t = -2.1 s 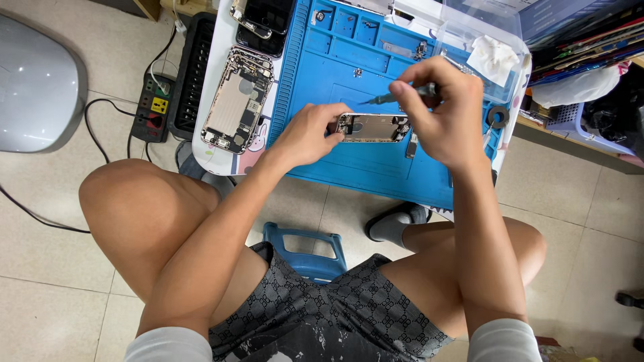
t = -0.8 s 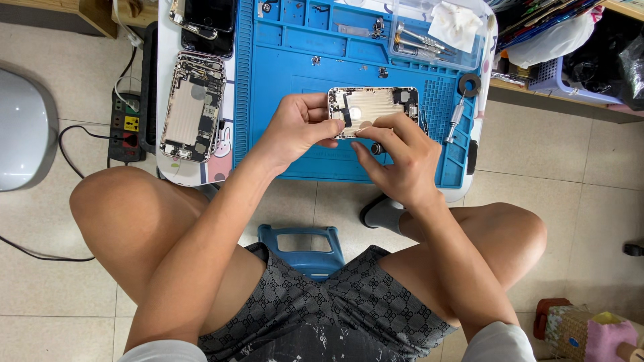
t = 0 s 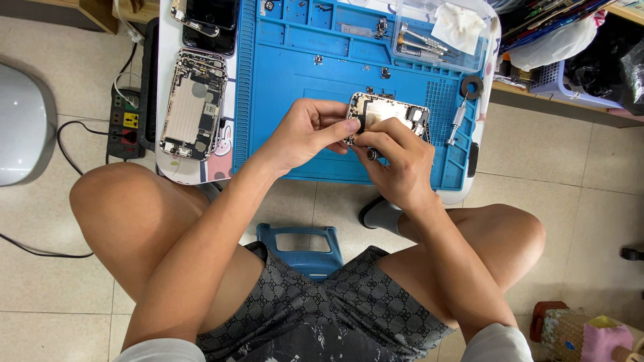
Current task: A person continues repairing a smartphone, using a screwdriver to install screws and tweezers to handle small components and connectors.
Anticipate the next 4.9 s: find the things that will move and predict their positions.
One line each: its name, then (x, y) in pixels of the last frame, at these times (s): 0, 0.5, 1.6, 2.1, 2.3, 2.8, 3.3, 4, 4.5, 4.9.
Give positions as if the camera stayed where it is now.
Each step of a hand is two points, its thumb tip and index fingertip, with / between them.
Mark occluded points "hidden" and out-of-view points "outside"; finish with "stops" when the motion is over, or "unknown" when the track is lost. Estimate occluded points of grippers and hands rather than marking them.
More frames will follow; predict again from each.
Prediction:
gold phone rear housing: (388, 121) (376, 126) (352, 150) (352, 156) (351, 158) stops
blue precision screwdriver: (373, 154) (384, 146) hidden (400, 128) (393, 129) (391, 127) (397, 129) stops
left hand: (361, 126)/(368, 113) (351, 111)/(364, 112) (350, 116)/(357, 130) (351, 116)/(362, 129) (354, 119)/(363, 132) (354, 125)/(370, 132) (352, 118)/(369, 126) (354, 118)/(366, 130) (356, 125)/(373, 133) (357, 130)/(367, 137)
right hand: (357, 136)/(354, 143) (370, 131)/(367, 134) (354, 145)/(348, 139) (375, 117)/(374, 107) (363, 122)/(363, 115) (365, 123)/(364, 122) (370, 124)/(366, 120) (366, 126)/(362, 118) (367, 126)/(364, 119) (366, 128)/(363, 124)

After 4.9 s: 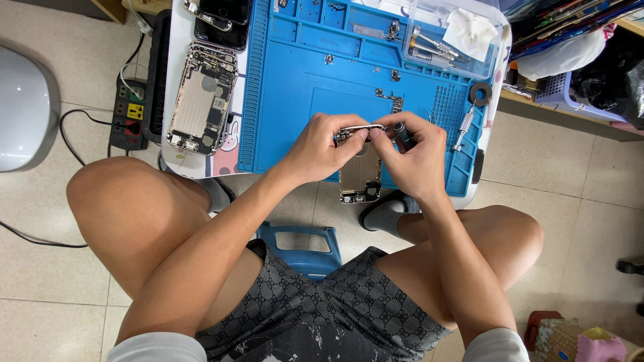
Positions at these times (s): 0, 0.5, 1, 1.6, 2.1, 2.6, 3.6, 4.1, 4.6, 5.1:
gold phone rear housing: (359, 164) (357, 164) (376, 151) (365, 148) (356, 145) (356, 147) (346, 148) (333, 142) (328, 143) (328, 143)
blue precision screwdriver: (402, 136) (402, 133) (433, 128) (457, 138) (497, 120) (468, 116) (439, 131) (407, 134) (414, 127) (415, 140)
left hand: (366, 131)/(376, 139) (363, 130)/(376, 138) (363, 124)/(374, 110) (351, 121)/(359, 109) (339, 115)/(346, 101) (341, 116)/(346, 105) (336, 120)/(341, 113) (324, 116)/(322, 112) (322, 118)/(320, 118) (367, 135)/(370, 118)
right hand: (375, 130)/(373, 126) (375, 129)/(372, 128) (404, 115)/(405, 114) (429, 108)/(427, 102) (526, 109)/(482, 101) (455, 101)/(456, 98) (425, 116)/(419, 114) (393, 122)/(390, 123) (401, 117)/(398, 118) (387, 131)/(391, 131)

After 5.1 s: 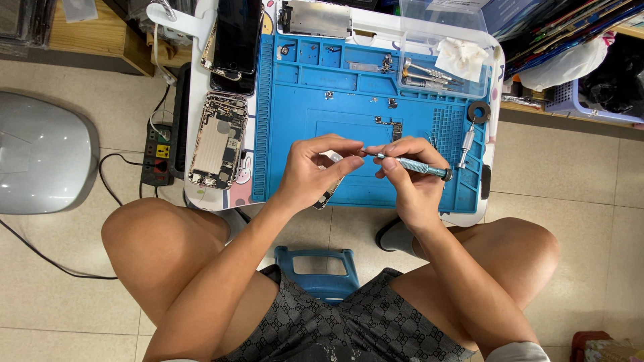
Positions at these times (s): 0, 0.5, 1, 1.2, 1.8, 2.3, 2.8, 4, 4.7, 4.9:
blue precision screwdriver: (409, 164) (409, 167) (411, 168) (410, 168) (409, 167) (417, 159) (412, 163) (421, 154) (411, 154) (412, 153)
left hand: (364, 163)/(365, 147) (360, 155)/(363, 147) (364, 163)/(364, 155) (364, 164)/(365, 156) (361, 163)/(366, 153) (324, 141)/(329, 138) (364, 163)/(365, 156) (320, 151)/(314, 142) (324, 146)/(319, 146) (324, 146)/(318, 147)
right hand: (382, 158)/(386, 157) (383, 159)/(387, 158) (386, 158)/(388, 160) (385, 158)/(388, 160) (381, 157)/(385, 158) (395, 148)/(400, 150) (393, 151)/(389, 158) (406, 142)/(405, 148) (401, 145)/(396, 143) (400, 145)/(397, 142)

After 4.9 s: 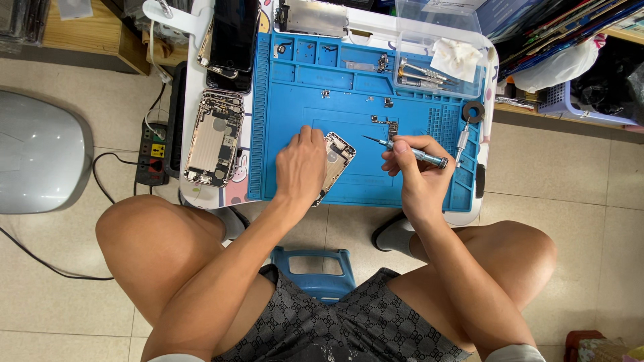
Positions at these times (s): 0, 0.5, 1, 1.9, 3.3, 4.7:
gold phone rear housing: (327, 169) (346, 165) (351, 175) (345, 179) (343, 179) (336, 169)
blue precision screwdriver: (408, 150) (410, 154) (401, 165) (387, 171) (384, 169) (380, 153)
left hand: (321, 144)/(314, 145) (336, 134)/(342, 126) (344, 144)/(351, 134) (344, 146)/(349, 136) (342, 144)/(347, 135) (334, 137)/(344, 118)
right hand: (396, 142)/(393, 139) (404, 145)/(397, 145) (392, 154)/(394, 159) (375, 162)/(378, 167) (369, 163)/(376, 162) (380, 153)/(383, 151)

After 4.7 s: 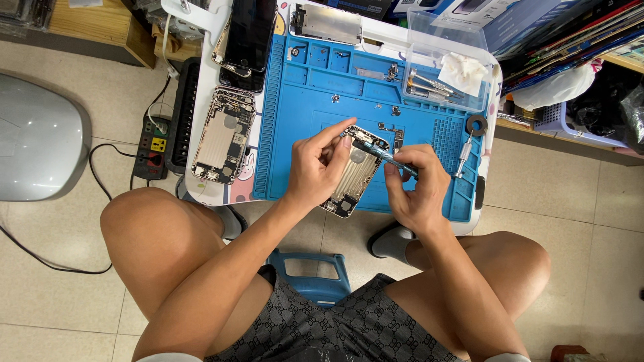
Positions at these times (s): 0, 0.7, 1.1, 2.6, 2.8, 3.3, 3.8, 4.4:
right hand: (390, 159)/(394, 158) (391, 160)/(397, 151) (389, 162)/(393, 153) (391, 159)/(386, 151) (393, 158)/(405, 142) (396, 154)/(398, 140) (398, 155)/(402, 149) (383, 159)/(386, 155)

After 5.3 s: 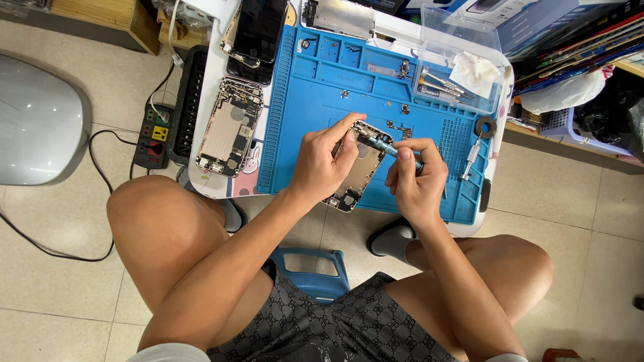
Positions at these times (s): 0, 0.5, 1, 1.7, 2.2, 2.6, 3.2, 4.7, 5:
gold phone rear housing: (356, 166) (357, 175) (356, 172) (361, 177) (358, 175) (359, 170) (357, 171) (357, 163) (377, 169)
blue precision screwdriver: (393, 152) (398, 154) (392, 155) (397, 159) (395, 159) (395, 157) (389, 157) (411, 146) (413, 156)
left hand: (350, 135)/(366, 118) (351, 144)/(370, 127) (346, 142)/(364, 123) (353, 147)/(370, 127) (351, 147)/(369, 127) (352, 144)/(368, 121) (350, 143)/(367, 121) (344, 133)/(362, 109) (356, 140)/(376, 128)
right hand: (406, 149)/(395, 149) (412, 146)/(408, 137) (398, 153)/(399, 139) (407, 145)/(397, 136) (403, 149)/(392, 144) (401, 153)/(400, 136) (394, 159)/(403, 141) (398, 153)/(388, 146) (395, 151)/(383, 165)

